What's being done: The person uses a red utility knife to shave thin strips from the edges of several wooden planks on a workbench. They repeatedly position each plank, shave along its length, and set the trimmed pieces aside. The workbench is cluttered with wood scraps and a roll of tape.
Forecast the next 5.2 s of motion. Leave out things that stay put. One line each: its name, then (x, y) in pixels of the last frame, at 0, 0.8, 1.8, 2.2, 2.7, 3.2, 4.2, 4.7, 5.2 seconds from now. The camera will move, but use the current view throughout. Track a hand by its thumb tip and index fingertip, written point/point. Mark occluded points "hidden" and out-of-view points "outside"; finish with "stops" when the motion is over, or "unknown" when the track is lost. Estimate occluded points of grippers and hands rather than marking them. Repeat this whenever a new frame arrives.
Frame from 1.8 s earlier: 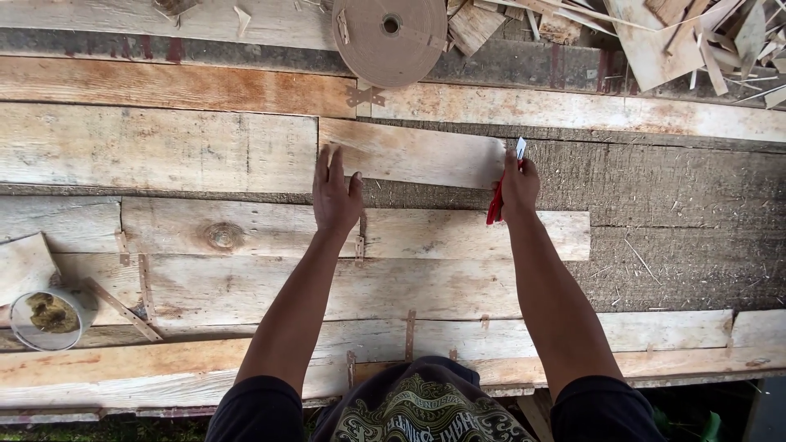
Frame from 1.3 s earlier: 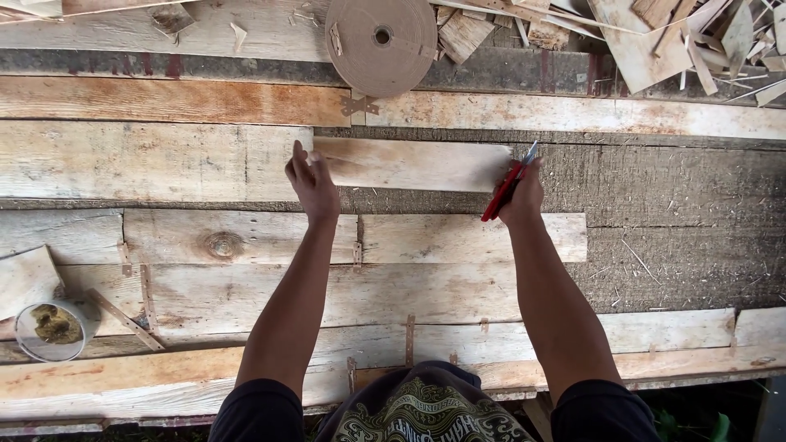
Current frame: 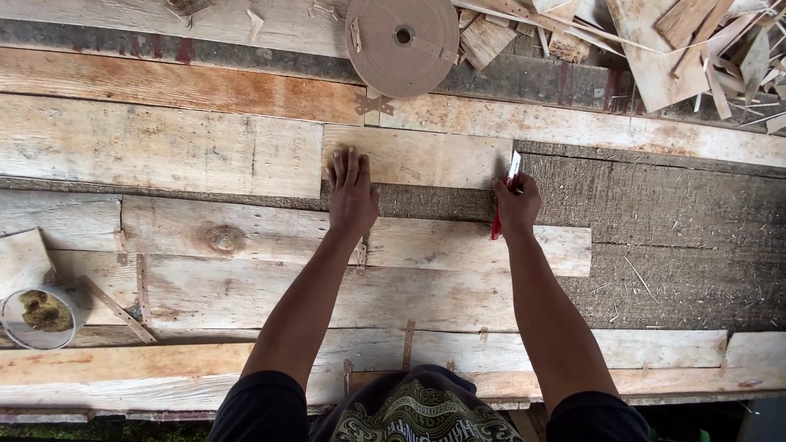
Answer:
red utility knife: (506, 194) (505, 196) (517, 193) (515, 193) (520, 198) (475, 234) (469, 265) (461, 264) (468, 277)
left hand: (378, 189)/(366, 155) (381, 188)/(370, 151) (384, 189)/(371, 151) (385, 191)/(370, 153) (381, 193)/(370, 154) (327, 217)/(296, 187) (357, 275)/(351, 243) (368, 272)/(361, 240) (371, 284)/(358, 249)
right hand: (496, 181)/(512, 179) (497, 179)/(513, 179) (510, 175)/(524, 178) (509, 173)/(522, 178) (517, 174)/(528, 183) (459, 224)/(473, 211) (459, 273)/(473, 248) (454, 274)/(467, 244) (455, 289)/(477, 255)

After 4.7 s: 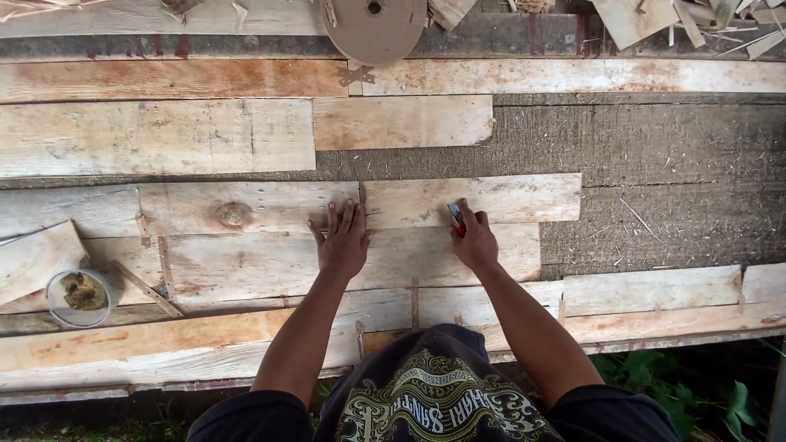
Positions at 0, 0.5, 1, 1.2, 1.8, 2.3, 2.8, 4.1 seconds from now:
red utility knife: (457, 220) (464, 229) (462, 283) (462, 286) (474, 305) (450, 300) (258, 291) (52, 297)
wide whitish veneer piece: (37, 260) (37, 260) (37, 260) (37, 260) (37, 260) (37, 260) (37, 260) outside
clear plastic cup with sponge: (83, 296) (83, 296) (83, 296) (83, 296) (83, 296) (83, 296) (83, 296) (82, 321)
left hand: (369, 236)/(360, 207) (372, 243)/(357, 212) (367, 306)/(352, 272) (366, 318)/(353, 286) (368, 365)/(340, 339) (317, 338)/(290, 312) (143, 288)/(120, 265) outside
right hand: (451, 229)/(460, 200) (452, 242)/(470, 207) (452, 296)/(462, 267) (453, 301)/(463, 269) (456, 303)/(464, 270) (431, 291)/(440, 267) (231, 278)/(244, 263) (54, 319)/(53, 307)

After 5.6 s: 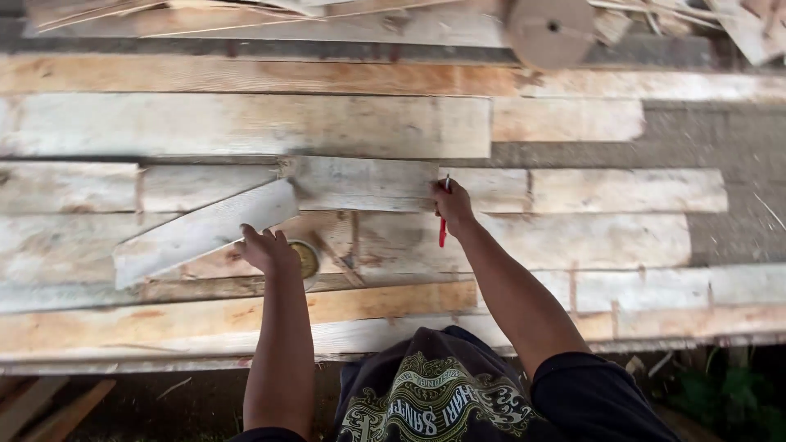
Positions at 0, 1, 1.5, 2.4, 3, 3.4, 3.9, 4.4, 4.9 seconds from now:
red utility knife: (445, 211) (636, 200) (645, 161) (650, 158) (653, 161) (651, 160) (658, 161) (633, 186) (575, 18)
short grayish veneer piece: (366, 184) (538, 187) (550, 149) (540, 154) (537, 154) (535, 155) (534, 154) (492, 221) (492, 221)
left hand: (241, 221)/(234, 239) (488, 182)/(473, 178) (498, 139)/(494, 133) (489, 148)/(483, 137) (486, 151)/(485, 142) (475, 157)/(476, 147) (482, 147)/(477, 144) (412, 172)/(407, 184) (433, 14)/(421, 19)
right hand: (432, 186)/(432, 188) (623, 180)/(622, 176) (632, 145)/(633, 144) (628, 149)/(632, 143) (632, 151)/(635, 144) (628, 152)/(632, 146) (634, 147)/(637, 141) (600, 173)/(601, 174) outside

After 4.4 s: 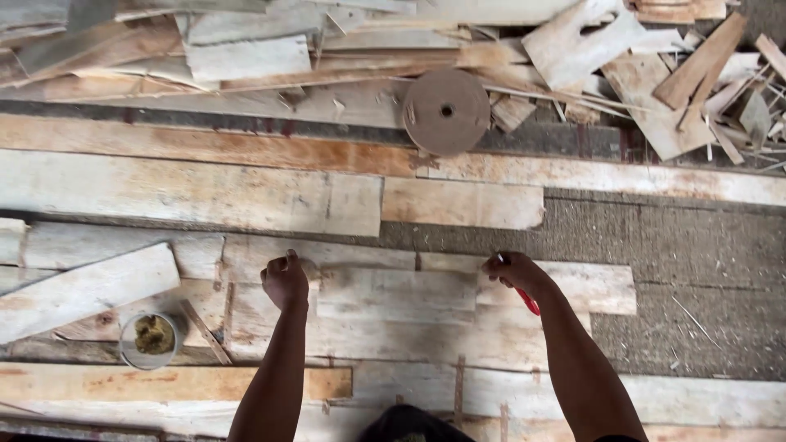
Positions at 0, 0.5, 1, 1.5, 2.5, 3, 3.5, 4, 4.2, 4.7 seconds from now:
red utility knife: (518, 289) (471, 110) (466, 89) (457, 188) (459, 302) (449, 239) (466, 127) (471, 133) (483, 137) (512, 249)
long pale veneer strip with dark ends: hidden (385, 38) (383, 48) (341, 111) (292, 213) (265, 177) (274, 64) (286, 72) stops
long pinkish veneer strip: hidden hidden hidden (354, 101) (354, 101) (354, 101) (353, 107) (368, 113) (374, 133) (365, 245)
left hand: (292, 253)/(291, 262) (318, 103)/(315, 104) (323, 101)/(326, 103) (326, 121)/(330, 118) (327, 234)/(324, 228) (307, 195)/(305, 190) (315, 96)/(303, 87) (296, 91)/(284, 83) (283, 98)/(261, 96) (270, 225)/(228, 239)
right hand: (486, 271)/(490, 270) (467, 74)/(479, 77) (462, 61)/(468, 61) (444, 167)/(460, 163) (445, 278)/(455, 267) (429, 214)/(441, 206) (442, 113)/(470, 89) (444, 128)/(446, 127) (448, 136)/(460, 133) (470, 251)/(484, 249)

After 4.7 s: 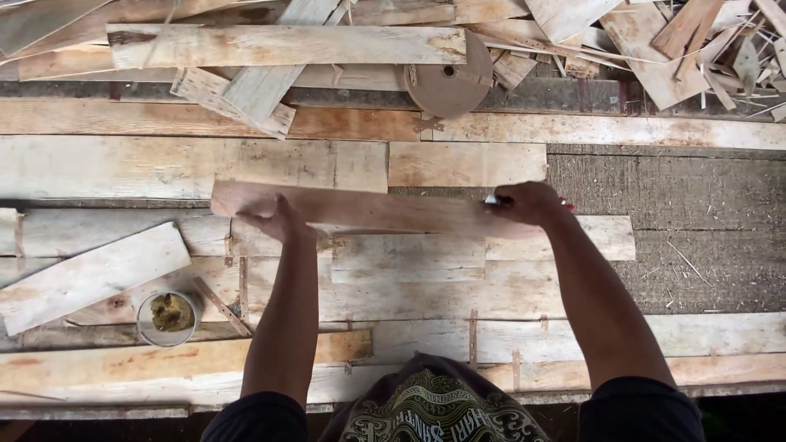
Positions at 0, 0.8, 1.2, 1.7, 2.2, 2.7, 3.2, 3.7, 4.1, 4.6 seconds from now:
red utility knife: (526, 203) (519, 303) (517, 307) (583, 234) (640, 204) (580, 201) (562, 201) stops
long pinkish veneer strip: (375, 210) (374, 294) (373, 293) (452, 228) (531, 199) stops
left hand: (278, 194)/(235, 212) (302, 297)/(256, 307) (304, 299)/(254, 312) (326, 243)/(287, 247) (383, 209)/(382, 197) (385, 216)/(383, 202) stops
right hand: (485, 207)/(497, 205) (487, 321)/(487, 282) (494, 325)/(491, 284) (568, 252)/(572, 214) (631, 213)/(631, 186) (580, 214)/(570, 181) (559, 209)/(553, 187) (568, 214)/(559, 186) (563, 205)/(557, 182) (564, 212)/(558, 185)

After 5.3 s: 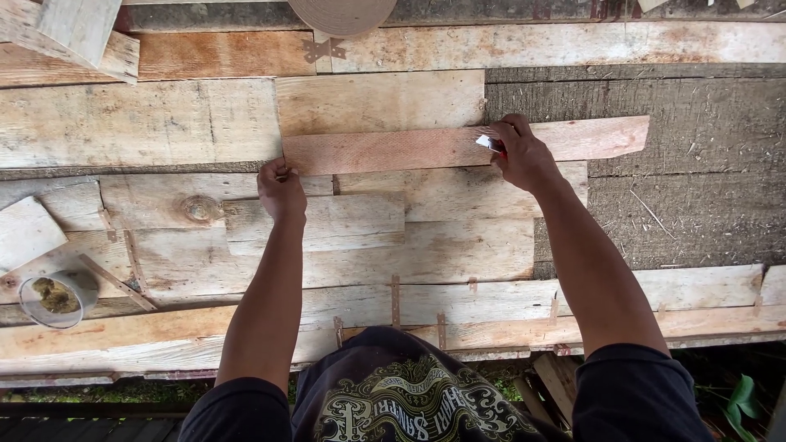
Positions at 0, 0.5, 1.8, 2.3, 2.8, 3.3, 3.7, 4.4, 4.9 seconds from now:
red utility knife: (496, 147) (497, 146) (492, 141) (494, 138) (508, 146) (505, 167) (500, 202) (492, 208) (488, 222)
long pinkish veneer strip: (467, 146) (465, 146) (465, 145) (466, 145) (467, 163) (466, 145) (467, 147) (482, 160) (533, 173)
left hand: (293, 172)/(283, 162) (294, 171)/(285, 161) (285, 175)/(282, 158) (284, 170)/(277, 155) (268, 161)/(277, 172) (285, 173)/(269, 159) (289, 174)/(274, 158) (288, 193)/(280, 174) (314, 234)/(313, 214)
right hand: (495, 161)/(492, 128) (494, 161)/(490, 129) (482, 157)/(486, 125) (483, 157)/(492, 127) (491, 161)/(508, 150) (492, 172)/(508, 167) (488, 167)/(497, 170) (499, 172)/(507, 176) (536, 184)/(517, 173)

